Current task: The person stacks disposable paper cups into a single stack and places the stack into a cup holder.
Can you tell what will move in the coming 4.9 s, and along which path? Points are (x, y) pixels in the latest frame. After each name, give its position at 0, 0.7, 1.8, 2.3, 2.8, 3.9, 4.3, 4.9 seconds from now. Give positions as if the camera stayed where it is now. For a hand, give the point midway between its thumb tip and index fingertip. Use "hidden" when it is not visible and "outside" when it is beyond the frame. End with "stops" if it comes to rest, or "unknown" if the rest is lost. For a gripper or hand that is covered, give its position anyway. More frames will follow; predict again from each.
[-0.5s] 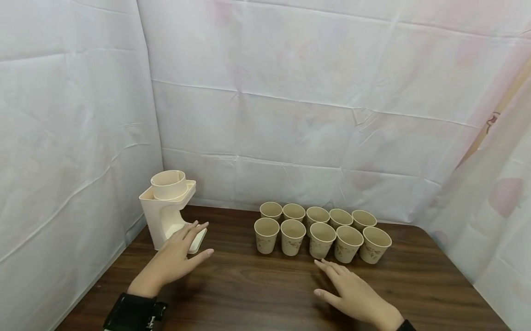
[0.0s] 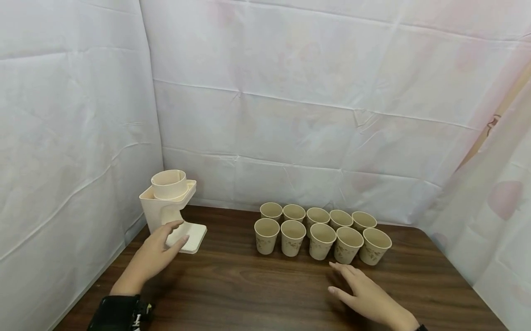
cream plastic cup holder: (168, 210) (168, 210) (169, 210) (170, 211) (175, 215) (195, 223) (202, 225) (204, 226)
left hand: (181, 231) (152, 223) (149, 213) (150, 213) (155, 216) (178, 223) (184, 226) (187, 227)
right hand: (329, 278) (336, 280) (349, 281) (351, 283) (347, 283) (333, 285) (326, 288) unknown

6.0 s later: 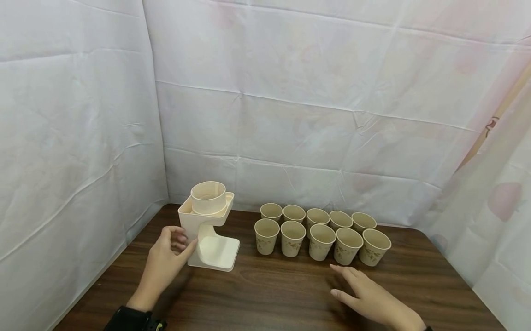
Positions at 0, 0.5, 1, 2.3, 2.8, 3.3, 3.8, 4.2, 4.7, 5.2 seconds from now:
brown paper cup: (374, 248) (374, 248) (374, 248) (374, 248) (374, 248) (373, 247) (373, 247) (374, 248) (376, 252) (369, 261)
left hand: (188, 239) (215, 250) (236, 258) (256, 270) (262, 272) (266, 278) (266, 281) (267, 284) (260, 278) (256, 274)
right hand: (331, 280) (338, 276) (343, 268) (370, 234) (373, 233) (373, 236) (374, 239) (374, 240) (375, 244) (368, 255)

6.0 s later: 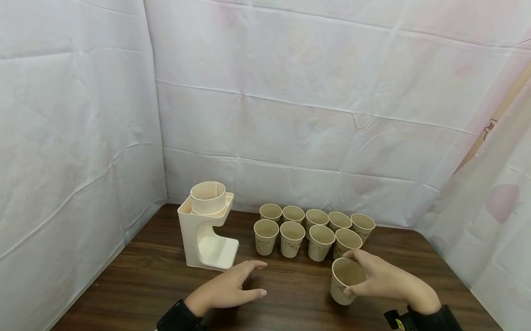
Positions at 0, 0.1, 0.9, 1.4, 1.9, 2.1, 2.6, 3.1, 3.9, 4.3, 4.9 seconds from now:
brown paper cup: (347, 280) (344, 282) (319, 285) (306, 287) (300, 290) (297, 290) stops
left hand: (264, 280) (265, 280) (278, 285) (285, 288) (290, 290) (291, 291) (293, 291) (295, 293) (296, 296) stops
right hand: (344, 278) (341, 279) (315, 282) (303, 286) (297, 290) (296, 289) (297, 290) (298, 287) (311, 275) (323, 264) (340, 245)

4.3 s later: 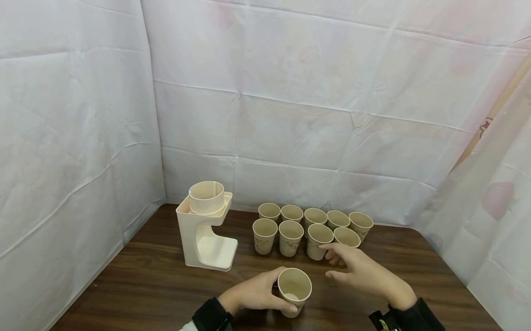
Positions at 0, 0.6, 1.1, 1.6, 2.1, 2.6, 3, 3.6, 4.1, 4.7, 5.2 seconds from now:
brown paper cup: (346, 239) (346, 239) (346, 239) (343, 245) (343, 246) (343, 247) (346, 249) (348, 251) (345, 248) (336, 253) (320, 259)
right hand: (322, 263) (338, 243) (343, 237) (343, 235) (341, 236) (339, 237) (343, 239) (344, 241) (343, 242) (330, 249) (315, 256)

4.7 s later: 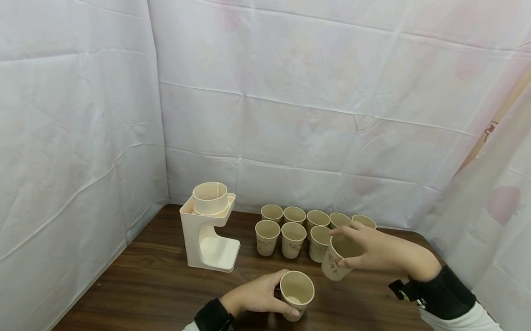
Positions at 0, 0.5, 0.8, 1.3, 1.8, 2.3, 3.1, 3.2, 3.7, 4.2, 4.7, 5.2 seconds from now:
brown paper cup: (296, 294) (296, 295) (295, 299) (295, 305) stops
brown paper cup: (341, 256) (325, 262) (316, 267) (308, 274) (301, 282) (298, 287) stops
right hand: (333, 251) (319, 258) (308, 262) (298, 271) (291, 284) (288, 291) (285, 298) (285, 298) (292, 295) (303, 276) (311, 253) (318, 237)

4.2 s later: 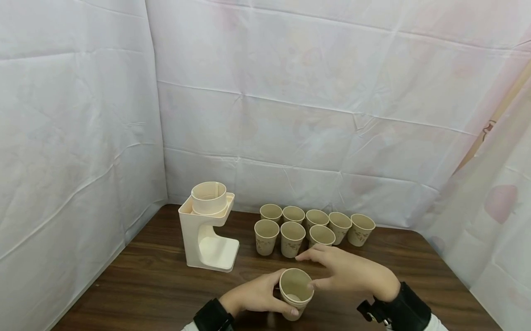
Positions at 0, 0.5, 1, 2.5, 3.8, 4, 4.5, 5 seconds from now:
right hand: (302, 275) (310, 253) (317, 236) (313, 234) (313, 232) (314, 232) (314, 235) (310, 245)

